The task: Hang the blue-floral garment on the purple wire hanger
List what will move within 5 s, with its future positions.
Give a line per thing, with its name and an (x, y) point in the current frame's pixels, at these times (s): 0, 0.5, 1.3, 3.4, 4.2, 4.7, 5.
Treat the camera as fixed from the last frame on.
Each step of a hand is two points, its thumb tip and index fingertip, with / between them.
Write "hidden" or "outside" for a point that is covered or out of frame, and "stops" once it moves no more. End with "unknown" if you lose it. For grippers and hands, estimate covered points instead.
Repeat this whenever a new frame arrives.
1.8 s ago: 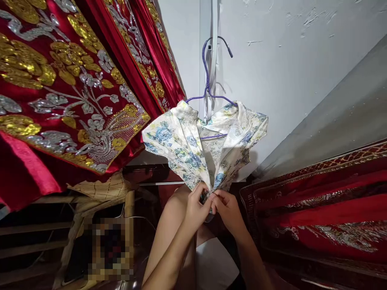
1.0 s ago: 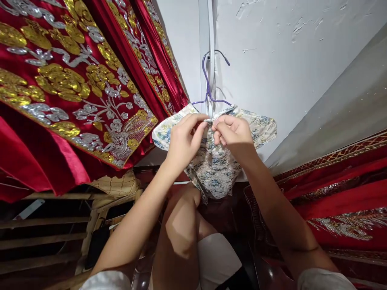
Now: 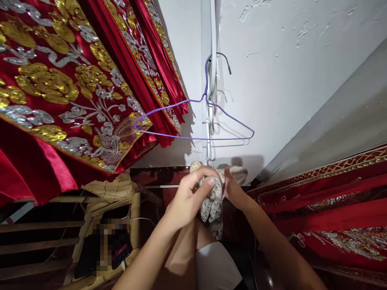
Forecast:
blue-floral white garment: (212, 200) (216, 185) (206, 173) (191, 217) (215, 169) (207, 169) (199, 168)
purple wire hanger: (203, 109) (203, 109) (203, 109) (144, 165) (233, 88) (215, 109) (215, 107)
left hand: (212, 178)/(215, 184) (196, 200)/(191, 205) (165, 161)/(165, 163) (142, 123)/(150, 132) (144, 152)/(182, 151) unknown
right hand: (222, 165)/(203, 183) (218, 156)/(215, 150) (242, 153)/(233, 150) (236, 201)/(235, 187) (288, 126)/(277, 134) (281, 143)/(282, 141) (225, 192)/(222, 198)

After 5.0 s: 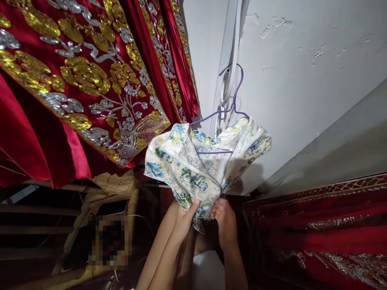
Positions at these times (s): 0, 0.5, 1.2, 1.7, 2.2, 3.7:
blue-floral white garment: (204, 171) (207, 164) (221, 160) (230, 166) (215, 156) (213, 174)
left hand: (201, 199)/(198, 190) (194, 204)/(178, 192) (216, 210)/(220, 212) (234, 146)/(236, 144) (163, 148)/(163, 146) (176, 169)/(175, 167)
right hand: (229, 198)/(224, 205) (216, 201)/(218, 217) (238, 146)/(236, 155) (240, 146)/(235, 155) (223, 189)/(223, 200) (255, 154)/(256, 158)

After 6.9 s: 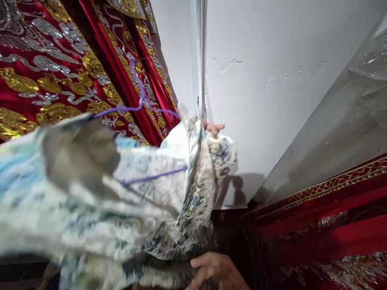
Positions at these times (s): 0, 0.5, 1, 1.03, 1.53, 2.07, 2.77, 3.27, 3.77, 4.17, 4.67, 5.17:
blue-floral white garment: (133, 201) (193, 189) (172, 184) (173, 185) (196, 176) (197, 179) (193, 176) (205, 181) (199, 221) (208, 224) (194, 208) (188, 193)
purple wire hanger: (144, 117) (195, 129) stops
right hand: outside/(190, 273) (210, 229)/(204, 232) (201, 221)/(201, 240) (201, 222)/(202, 241) (194, 229)/(189, 244) (203, 149)/(202, 161) (198, 165)/(198, 176) (204, 220)/(203, 237) (214, 193)/(182, 209) (206, 204)/(205, 203) (209, 165)/(204, 158) (214, 170)/(219, 175)

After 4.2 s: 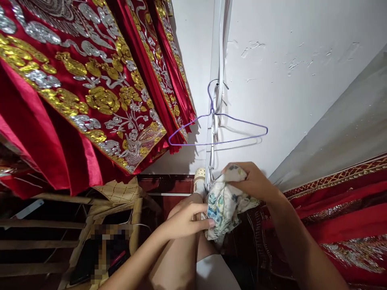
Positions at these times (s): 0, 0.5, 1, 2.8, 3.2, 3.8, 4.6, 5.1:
blue-floral white garment: (225, 201) (209, 190) (205, 176) (225, 161) (182, 217) (207, 187) (201, 169) (201, 166)
purple wire hanger: (213, 121) (213, 121) (213, 121) (204, 107) (154, 174) (239, 134) (218, 117) (218, 117)
left hand: (217, 221)/(216, 226) (188, 198)/(185, 204) (172, 153)/(170, 160) (175, 126)/(177, 130) (159, 137)/(175, 156) (190, 158)/(206, 164) (204, 195)/(202, 188) (209, 206)/(207, 189)
right hand: (224, 183)/(223, 183) (223, 152)/(217, 146) (229, 156)/(233, 162) (286, 119)/(271, 115) (209, 238)/(192, 209) (261, 173)/(266, 145) (211, 199)/(206, 197) (207, 189)/(216, 197)

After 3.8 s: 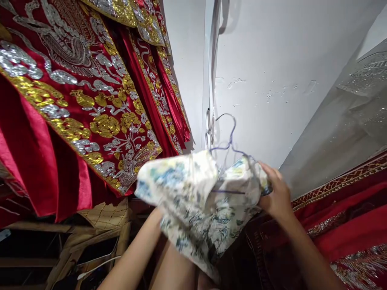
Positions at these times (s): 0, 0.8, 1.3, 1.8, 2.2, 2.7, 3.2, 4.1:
blue-floral white garment: (203, 205) (197, 186) (196, 183) (193, 185) (191, 185) (206, 174) (209, 168) (210, 179)
purple wire hanger: (230, 153) (210, 138) stops
left hand: (185, 175)/(201, 180) (200, 215)/(198, 207) (205, 227)/(203, 208) (207, 232)/(205, 213) (193, 214)/(188, 206) (192, 205)/(192, 201) (202, 194)/(201, 188) (207, 211)/(206, 214)
right hand: (253, 189)/(256, 161) (206, 219)/(202, 217) (203, 208)/(212, 217) (206, 210)/(209, 214) (212, 210)/(213, 223) (210, 198)/(209, 202) (211, 182)/(212, 186) (213, 192)/(211, 197)

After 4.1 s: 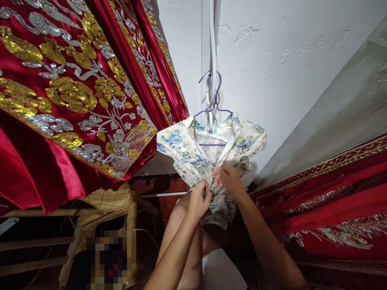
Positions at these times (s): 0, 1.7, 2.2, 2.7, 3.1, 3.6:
blue-floral white garment: (212, 160) (219, 170) (226, 213) (223, 196) (215, 184) (219, 168)
left hand: (210, 190)/(209, 193) (191, 162)/(190, 167) (236, 195)/(240, 201) (200, 194)/(191, 207) (180, 201)/(185, 195) (184, 155)/(181, 157)
right hand: (216, 172)/(214, 178) (225, 197)/(227, 205) (225, 180)/(214, 186) (221, 170)/(221, 169) (230, 146)/(231, 150) (248, 142)/(256, 148)

